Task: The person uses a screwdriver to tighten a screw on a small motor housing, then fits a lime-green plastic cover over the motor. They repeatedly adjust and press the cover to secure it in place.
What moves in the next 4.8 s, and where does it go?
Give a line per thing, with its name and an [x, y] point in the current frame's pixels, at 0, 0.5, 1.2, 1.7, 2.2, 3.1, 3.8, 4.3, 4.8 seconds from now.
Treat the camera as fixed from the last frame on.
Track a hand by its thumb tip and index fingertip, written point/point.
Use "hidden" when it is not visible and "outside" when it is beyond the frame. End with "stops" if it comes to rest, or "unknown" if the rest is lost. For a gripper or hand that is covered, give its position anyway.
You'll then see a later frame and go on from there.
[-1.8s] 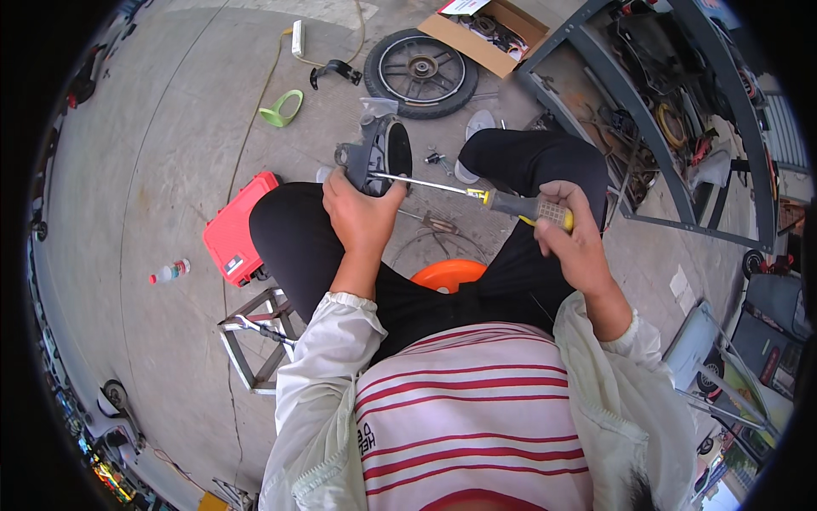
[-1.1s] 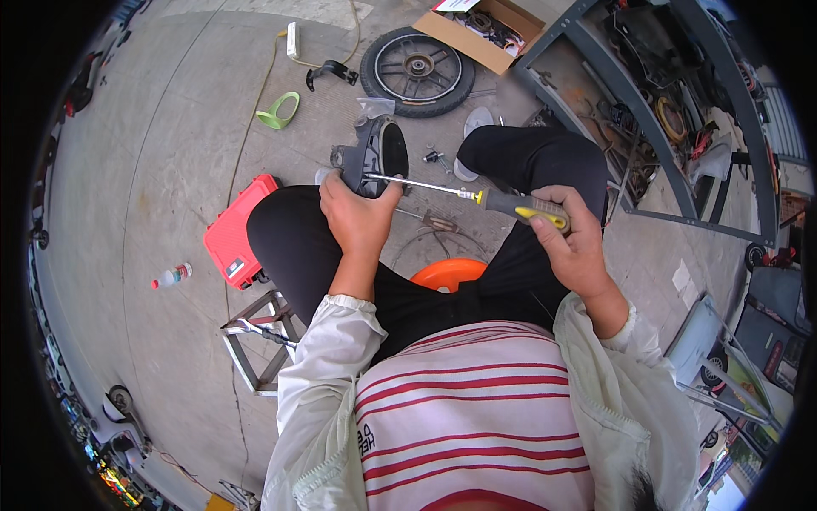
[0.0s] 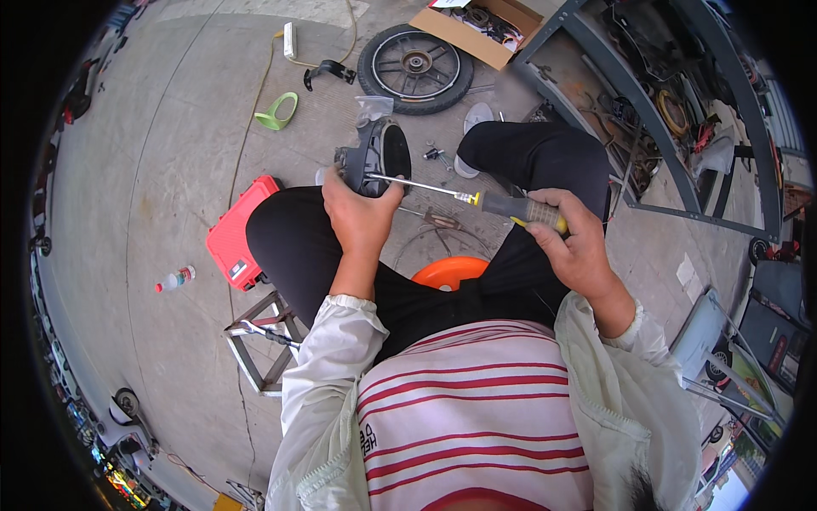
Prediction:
black motor housing: [378, 157] [380, 157] [374, 157] [373, 156] [377, 156] [374, 157] [367, 160] [338, 142] [261, 90]
gray and yellow screwdriver: [484, 201] [484, 210] [479, 207] [482, 211] [481, 209] [470, 219] [458, 229] [448, 216] [441, 191]
left hand: [397, 181]/[339, 167] [400, 186]/[342, 165] [396, 184]/[339, 164] [396, 183]/[338, 161] [398, 181]/[337, 162] [394, 185]/[335, 162] [387, 187]/[328, 167] [363, 161]/[296, 153] [277, 91]/[236, 108]
right hand: [534, 224]/[537, 196] [526, 236]/[528, 214] [527, 216]/[531, 195] [528, 216]/[523, 212] [522, 225]/[525, 204] [503, 239]/[502, 220] [489, 257]/[489, 236] [483, 243]/[483, 217] [437, 199]/[452, 197]

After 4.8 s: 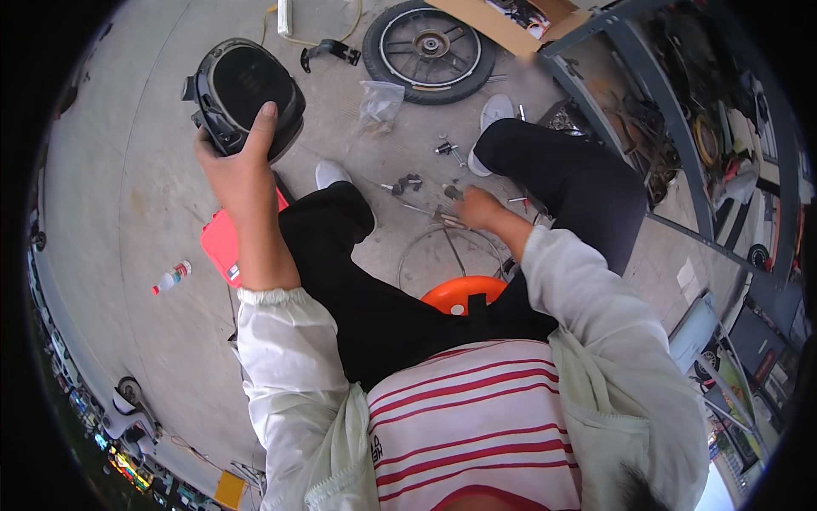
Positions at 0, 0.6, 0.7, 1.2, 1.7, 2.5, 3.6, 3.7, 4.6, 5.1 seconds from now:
black motor housing: [248, 100] [212, 142] [213, 143] [319, 98] [397, 117] [403, 165] [416, 167] [417, 167] [425, 172] [428, 178]
gray and yellow screwdriver: [454, 193] [459, 164] stops
small black bracket: [400, 187] [396, 187] [397, 178] [403, 120] [511, 127] [478, 174] [492, 170] [491, 170] [495, 199] [488, 194]
left hand: [267, 106]/[219, 121] [204, 145]/[192, 157] [206, 154]/[200, 154] [330, 136]/[275, 90] [397, 156]/[379, 94] [399, 202]/[385, 143] [403, 204]/[407, 146] [404, 204]/[407, 146] [407, 210]/[419, 156] [409, 212]/[424, 158]
right hand: [452, 206]/[466, 202] [407, 193]/[400, 182] [400, 194]/[397, 188] [399, 128]/[404, 123] [509, 142]/[514, 125] [480, 178]/[495, 170] [475, 167]/[489, 190] [475, 172]/[491, 185] [490, 168]/[491, 206] [497, 197]/[506, 188]

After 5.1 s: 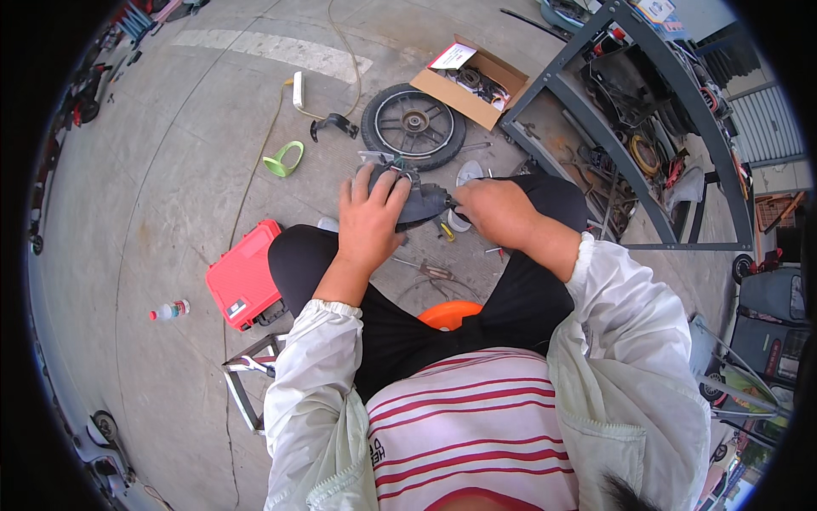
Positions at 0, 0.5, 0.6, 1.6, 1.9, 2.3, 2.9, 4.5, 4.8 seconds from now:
black motor housing: [411, 199] [416, 216] [417, 216] [347, 173] [263, 179] [201, 222] [207, 229] [366, 185] [376, 184]
lime-green plastic cover: [283, 158] [283, 158] [283, 158] [283, 158] [283, 158] [283, 158] [282, 162] [355, 163] [372, 165]
small black bracket: [453, 202] [450, 219] [450, 221] [413, 199] [325, 179] [217, 245] [236, 247] hidden hidden
left hand: [398, 231]/[408, 181] [404, 246]/[419, 191] [406, 245]/[415, 186] [314, 164]/[344, 158] [225, 199]/[256, 170] [197, 242]/[209, 214] [192, 243]/[211, 224] [298, 166]/[348, 137] [310, 160]/[364, 141]
right hand: [463, 212]/[469, 205] [460, 234]/[460, 219] [460, 235]/[462, 219] [431, 182]/[415, 187] [415, 171]/[411, 183] [343, 185]/[341, 176] [288, 169]/[285, 160] [377, 157]/[398, 110] [386, 162]/[394, 124]

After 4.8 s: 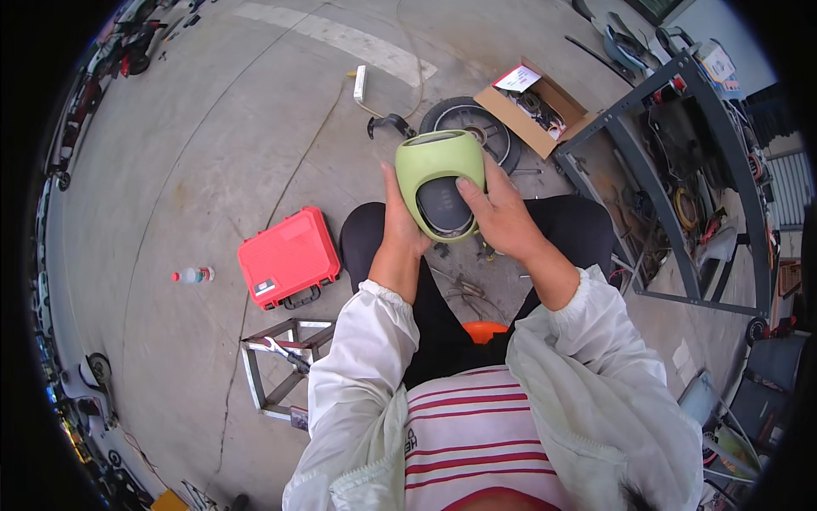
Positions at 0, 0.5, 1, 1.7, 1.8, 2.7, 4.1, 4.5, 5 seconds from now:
black motor housing: [443, 199] [447, 190] [466, 177] [469, 225] [472, 227] [494, 265] [517, 222] [493, 228] [498, 243]
lime-green plastic cover: [440, 179] [443, 176] [467, 185] [474, 233] [478, 233] [501, 264] [534, 222] [509, 224] [517, 244]
left hand: [380, 162]/[434, 153] [390, 162]/[437, 155] [431, 206]/[433, 162] [451, 246]/[434, 210] [455, 249]/[439, 211] [460, 236]/[462, 223] [494, 246]/[472, 202] [464, 235]/[451, 209] [463, 259]/[451, 221]
right hand: [461, 182]/[471, 144] [467, 169]/[483, 144] [482, 224]/[513, 161] [483, 286]/[505, 201] [485, 287]/[506, 202] [529, 226]/[498, 222] [579, 217]/[519, 198] [558, 215]/[508, 204] [568, 243]/[507, 218]

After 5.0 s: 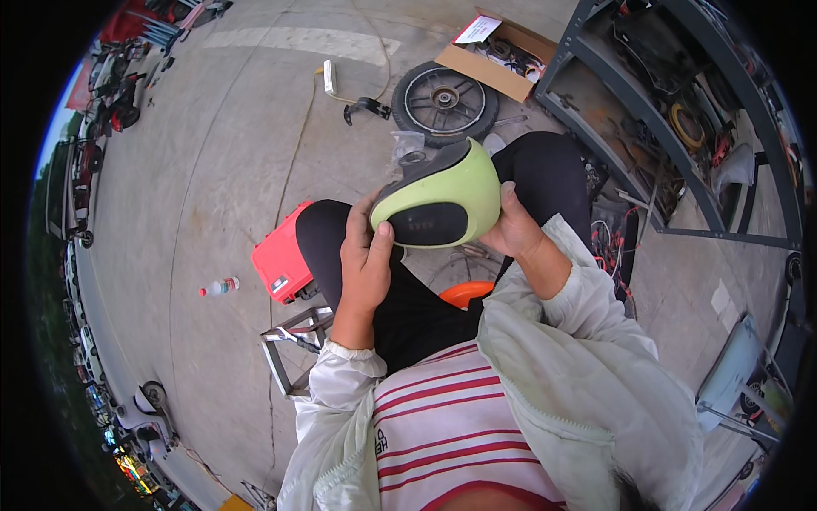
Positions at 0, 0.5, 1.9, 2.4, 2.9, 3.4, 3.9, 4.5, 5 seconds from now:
black motor housing: [431, 198] [427, 198] [417, 235] [419, 236] [430, 229] [430, 222] [434, 219] [417, 214] [416, 225]
lime-green plastic cover: [440, 194] [446, 221] [440, 239] [452, 235] [462, 214] [455, 197] [462, 199] [445, 198] [427, 200]
small black bracket: hidden hidden [372, 231] [383, 246] hidden hidden hidden hidden hidden
left hand: [390, 222]/[377, 187] [391, 252]/[382, 209] [448, 299]/[388, 226] [413, 273]/[328, 217] [435, 240]/[403, 206] [442, 234]/[394, 206] [439, 230]/[395, 204] [413, 214]/[407, 193] [377, 207]/[368, 167]
right hand: [512, 182]/[451, 170] [489, 262]/[468, 144] [424, 259]/[435, 171] [437, 256]/[433, 167] [449, 206]/[447, 174] [450, 191]/[451, 184] [457, 187]/[455, 177] [449, 183]/[462, 151] [436, 238]/[450, 170]

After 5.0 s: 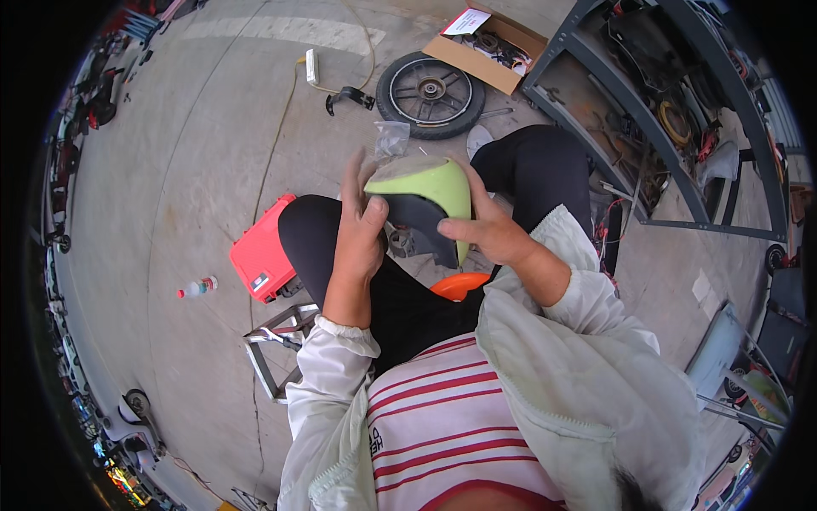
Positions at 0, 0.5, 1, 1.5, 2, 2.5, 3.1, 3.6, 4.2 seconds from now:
black motor housing: [416, 215] [417, 219] [420, 222] [408, 224] [425, 170] [427, 190] [436, 195] [436, 195] [443, 181]
lime-green plastic cover: [428, 189] [427, 194] [429, 192] [427, 202] [451, 173] [450, 197] [457, 199] [457, 198] [443, 182]
left hand: [379, 196]/[362, 155] [394, 186]/[376, 168] [411, 190]/[380, 171] [397, 177]/[375, 157] [461, 212]/[394, 150] [457, 244]/[403, 164] [458, 241]/[412, 170] [455, 243]/[415, 168] [420, 189]/[405, 151]
right hand: [439, 228]/[448, 159] [440, 207]/[451, 154] [434, 198]/[444, 169] [437, 189]/[427, 176] [485, 168]/[443, 159] [476, 198]/[448, 168] [450, 198]/[444, 157] [447, 204]/[447, 154] [455, 198]/[454, 151]

